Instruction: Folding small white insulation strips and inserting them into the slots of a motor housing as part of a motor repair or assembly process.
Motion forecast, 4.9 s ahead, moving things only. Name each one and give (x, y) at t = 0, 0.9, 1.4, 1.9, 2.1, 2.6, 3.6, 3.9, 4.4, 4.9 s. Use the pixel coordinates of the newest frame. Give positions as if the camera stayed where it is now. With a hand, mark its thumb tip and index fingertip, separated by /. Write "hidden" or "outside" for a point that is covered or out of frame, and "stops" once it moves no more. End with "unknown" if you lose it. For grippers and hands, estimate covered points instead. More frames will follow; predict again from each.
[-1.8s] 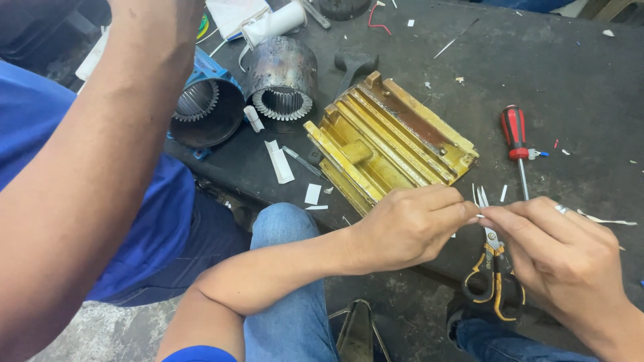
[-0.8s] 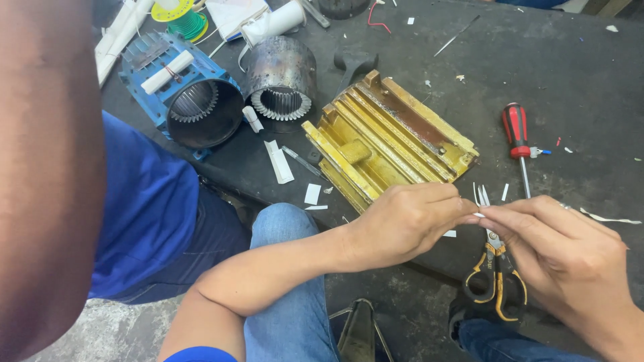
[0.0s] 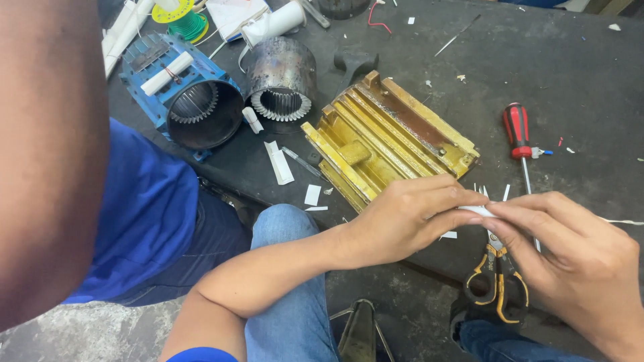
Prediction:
white insulation strip: (477, 210) (485, 214) (485, 218) (491, 213) (483, 214) (482, 203) (488, 210) (485, 215) (484, 208) (481, 213)
left hand: (475, 221)/(489, 199) (474, 221)/(484, 200) (476, 219)/(484, 212) (474, 218)/(486, 201) (479, 220)/(481, 209) (469, 211)/(475, 193) (476, 217)/(490, 195) (479, 221)/(486, 206) (478, 212)/(482, 195) (475, 217)/(478, 203)
right hand: (486, 220)/(490, 206) (487, 223)/(487, 206) (491, 219)/(493, 215) (488, 218)/(493, 207) (489, 219)/(491, 211) (502, 212)/(501, 199) (496, 217)/(497, 198) (495, 216)/(494, 209) (495, 217)/(498, 201) (489, 219)/(490, 210)

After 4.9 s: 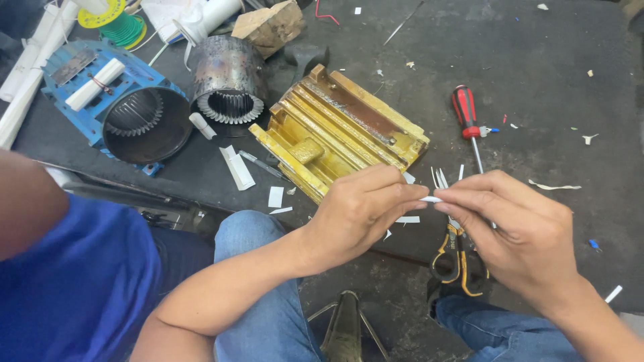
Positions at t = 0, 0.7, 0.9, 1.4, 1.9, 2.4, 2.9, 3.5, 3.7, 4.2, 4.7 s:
white insulation strip: (431, 199) (438, 193) (437, 191) (441, 196) (408, 178) hidden hidden hidden hidden hidden hidden
white insulation strip: hidden hidden hidden hidden hidden hidden (416, 198) (460, 184) (449, 211) (424, 176) (439, 190)
left hand: (425, 204)/(426, 189) (419, 202)/(419, 187) (423, 206)/(424, 177) (402, 174)/(397, 131) (398, 165)/(400, 151) (400, 168)/(401, 154) (403, 171)/(405, 156) (417, 189)/(417, 170) (433, 218)/(446, 183) (416, 186)/(412, 175) (421, 181)/(420, 184)
right hand: (439, 204)/(439, 194) (453, 197)/(451, 187) (460, 194)/(458, 185) (459, 204)/(456, 194) (412, 179)/(420, 175) (424, 211)/(432, 203) (421, 206)/(432, 206) (467, 188)/(461, 179) (455, 221)/(450, 194) (426, 209)/(433, 173) (424, 209)/(437, 177)

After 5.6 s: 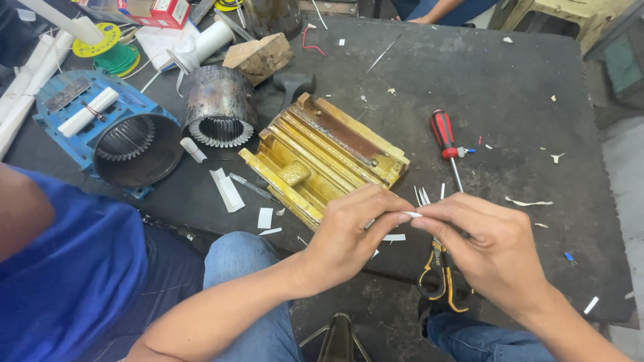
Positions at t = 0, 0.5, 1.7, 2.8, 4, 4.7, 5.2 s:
white insulation strip: (413, 214) (409, 219) (413, 225) stops
left hand: (408, 216)/(413, 213) (413, 228)/(414, 218) (408, 221)/(409, 225) (411, 232)/(409, 225) (413, 231)/(416, 234) (415, 227)/(419, 224) (415, 227)/(419, 229)
right hand: (419, 223)/(418, 219) (416, 228)/(419, 228) (419, 228)/(412, 232) (421, 232)/(416, 227) (421, 235)/(422, 235) (426, 232)/(419, 227) (423, 228)/(423, 233)

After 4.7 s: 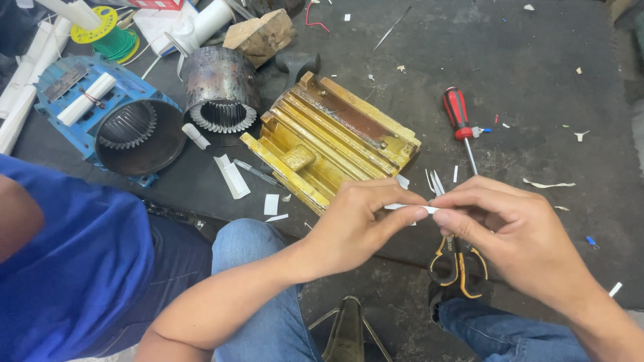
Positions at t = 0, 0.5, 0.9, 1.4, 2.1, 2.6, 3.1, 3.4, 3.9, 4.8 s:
white insulation strip: (423, 208) (425, 210) (414, 200) (414, 208) (404, 212) (404, 214) (435, 195) (430, 208) (432, 218) (434, 212)
left hand: (426, 214)/(430, 210) (426, 213)/(430, 215) (419, 201)/(422, 202) (425, 209)/(428, 211) (421, 213)/(424, 217) (422, 211)/(419, 220) (413, 198)/(422, 190) (419, 209)/(427, 207) (429, 222)/(430, 224) (426, 215)/(429, 216)
right hand: (437, 218)/(430, 213) (435, 214)/(434, 219) (447, 205)/(429, 202) (439, 209)/(434, 215) (436, 210)/(437, 219) (435, 210)/(438, 223) (461, 198)/(456, 189) (446, 205)/(446, 210) (442, 217)/(444, 219) (441, 218)/(442, 216)

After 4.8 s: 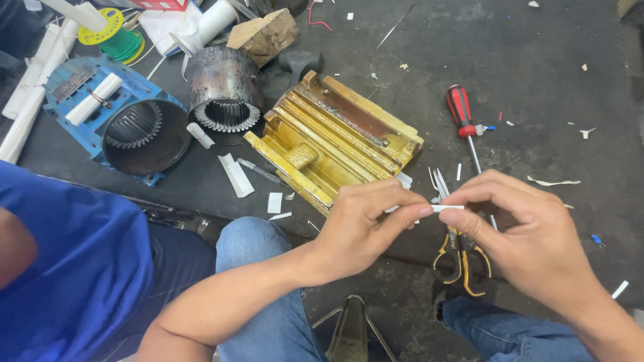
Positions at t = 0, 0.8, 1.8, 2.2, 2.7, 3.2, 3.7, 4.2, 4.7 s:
white insulation strip: (435, 208) (458, 207) (424, 199) (424, 205) (434, 211) (429, 194) (432, 202) (437, 198) (432, 202)
left hand: (426, 212)/(430, 212) (434, 219)/(439, 219) (417, 205)/(428, 184) (419, 213)/(432, 191) (422, 219)/(435, 203) (421, 211)/(428, 179) (418, 206)/(427, 190) (416, 199)/(417, 191) (427, 212)/(434, 187)
right hand: (442, 214)/(443, 212) (455, 219)/(444, 201) (437, 211)/(432, 191) (438, 215)/(435, 197) (441, 216)/(438, 209) (442, 197)/(446, 187) (441, 204)/(440, 199) (449, 201)/(451, 190) (447, 209)/(444, 196)

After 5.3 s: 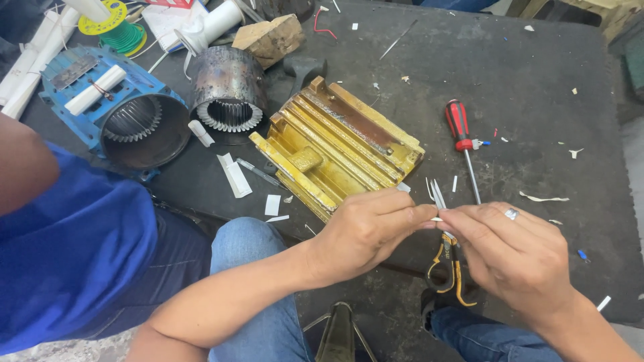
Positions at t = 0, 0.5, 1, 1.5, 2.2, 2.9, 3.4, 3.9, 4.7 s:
white insulation strip: (437, 219) (441, 212) (442, 224) (442, 207) (439, 208) (438, 211) (434, 214) stops
left hand: (430, 223)/(438, 208) (432, 217)/(437, 197) (431, 225)/(431, 216) (424, 214)/(429, 191) (426, 218)/(430, 188) (428, 220)/(427, 202) (424, 222)/(422, 205) (428, 218)/(423, 206) (434, 219)/(426, 209)
right hand: (451, 220)/(444, 218) (447, 216)/(450, 203) (454, 226)/(447, 222) (448, 216)/(453, 202) (450, 216)/(454, 204) (449, 220)/(452, 209) (444, 226)/(445, 211) (447, 224)/(450, 212) (447, 224)/(451, 214)

